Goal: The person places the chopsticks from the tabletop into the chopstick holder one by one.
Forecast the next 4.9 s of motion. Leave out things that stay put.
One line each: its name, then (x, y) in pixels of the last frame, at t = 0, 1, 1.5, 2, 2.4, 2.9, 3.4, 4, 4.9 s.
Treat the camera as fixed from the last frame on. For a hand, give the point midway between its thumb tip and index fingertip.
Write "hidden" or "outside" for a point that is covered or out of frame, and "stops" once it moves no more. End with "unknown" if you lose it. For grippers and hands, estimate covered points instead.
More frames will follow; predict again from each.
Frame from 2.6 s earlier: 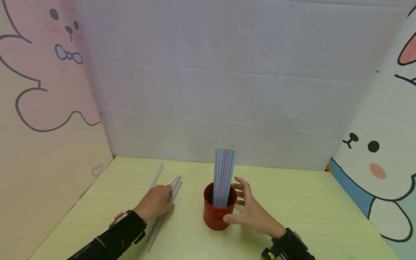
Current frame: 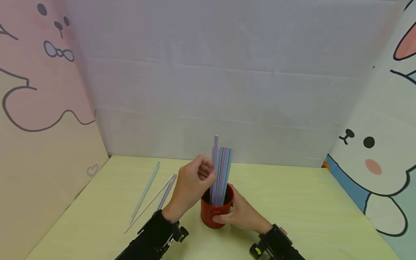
purple straw-like chopstick: (215, 172) (213, 179) (207, 178) stops
purple straw-like chopstick: (162, 204) (162, 204) (162, 204) (162, 204) (162, 204) (161, 206) (165, 205) (173, 200) (195, 156)
left hand: (212, 171) (216, 183) (196, 171) (175, 176) (175, 187) (175, 194) (172, 197) (175, 196) (193, 155)

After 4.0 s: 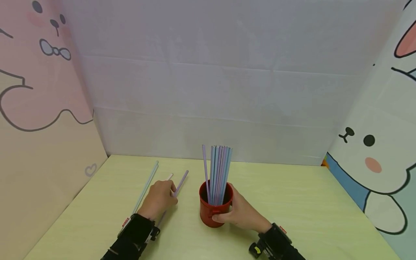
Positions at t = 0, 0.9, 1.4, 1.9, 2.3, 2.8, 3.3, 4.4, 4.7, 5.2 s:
purple straw-like chopstick: (172, 199) (194, 156) (208, 159) (213, 171) (213, 175) (207, 178) stops
left hand: (174, 196) (192, 155) (206, 159) (209, 171) (209, 175) (207, 172) (183, 167) (165, 190) (162, 194) (162, 198)

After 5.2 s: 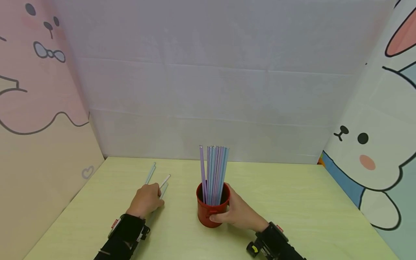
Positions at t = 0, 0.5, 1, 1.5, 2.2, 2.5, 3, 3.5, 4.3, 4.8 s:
pale blue-green straw-like chopstick: (155, 209) (161, 199) (176, 191) (197, 156) (209, 171) (210, 176) (210, 179) (203, 179) stops
left hand: (160, 199) (165, 189) (179, 163) (195, 141) (207, 159) (208, 165) (207, 170) (197, 160) (169, 171) (161, 183)

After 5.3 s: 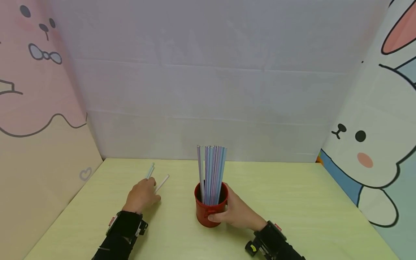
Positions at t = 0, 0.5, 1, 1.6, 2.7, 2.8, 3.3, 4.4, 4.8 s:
white straw-like chopstick: (144, 205) (148, 205) (159, 186) (173, 170) (198, 162) (201, 165) (206, 172) (214, 178) (214, 178)
left hand: (155, 193) (156, 194) (164, 179) (173, 161) (195, 155) (198, 158) (204, 168) (164, 160) (155, 173)

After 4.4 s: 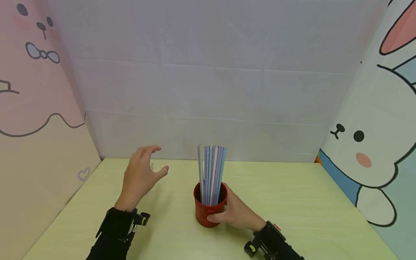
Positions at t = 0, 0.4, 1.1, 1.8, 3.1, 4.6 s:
pale blue-green straw-like chopstick: (138, 196) (138, 196) (138, 196) (145, 198) (174, 160) (204, 167)
left hand: (163, 160) (153, 173) (150, 185) (150, 190) (173, 156) (203, 166)

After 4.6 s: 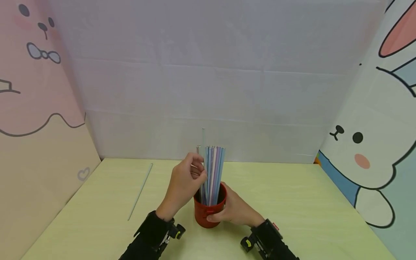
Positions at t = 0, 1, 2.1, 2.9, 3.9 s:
pale blue-green straw-like chopstick: (203, 168) (201, 180) stops
pale blue-green straw-like chopstick: (140, 191) (140, 191) (140, 191) (144, 192) (169, 152)
left hand: (203, 167) (173, 158) (145, 181) (143, 190) (166, 158)

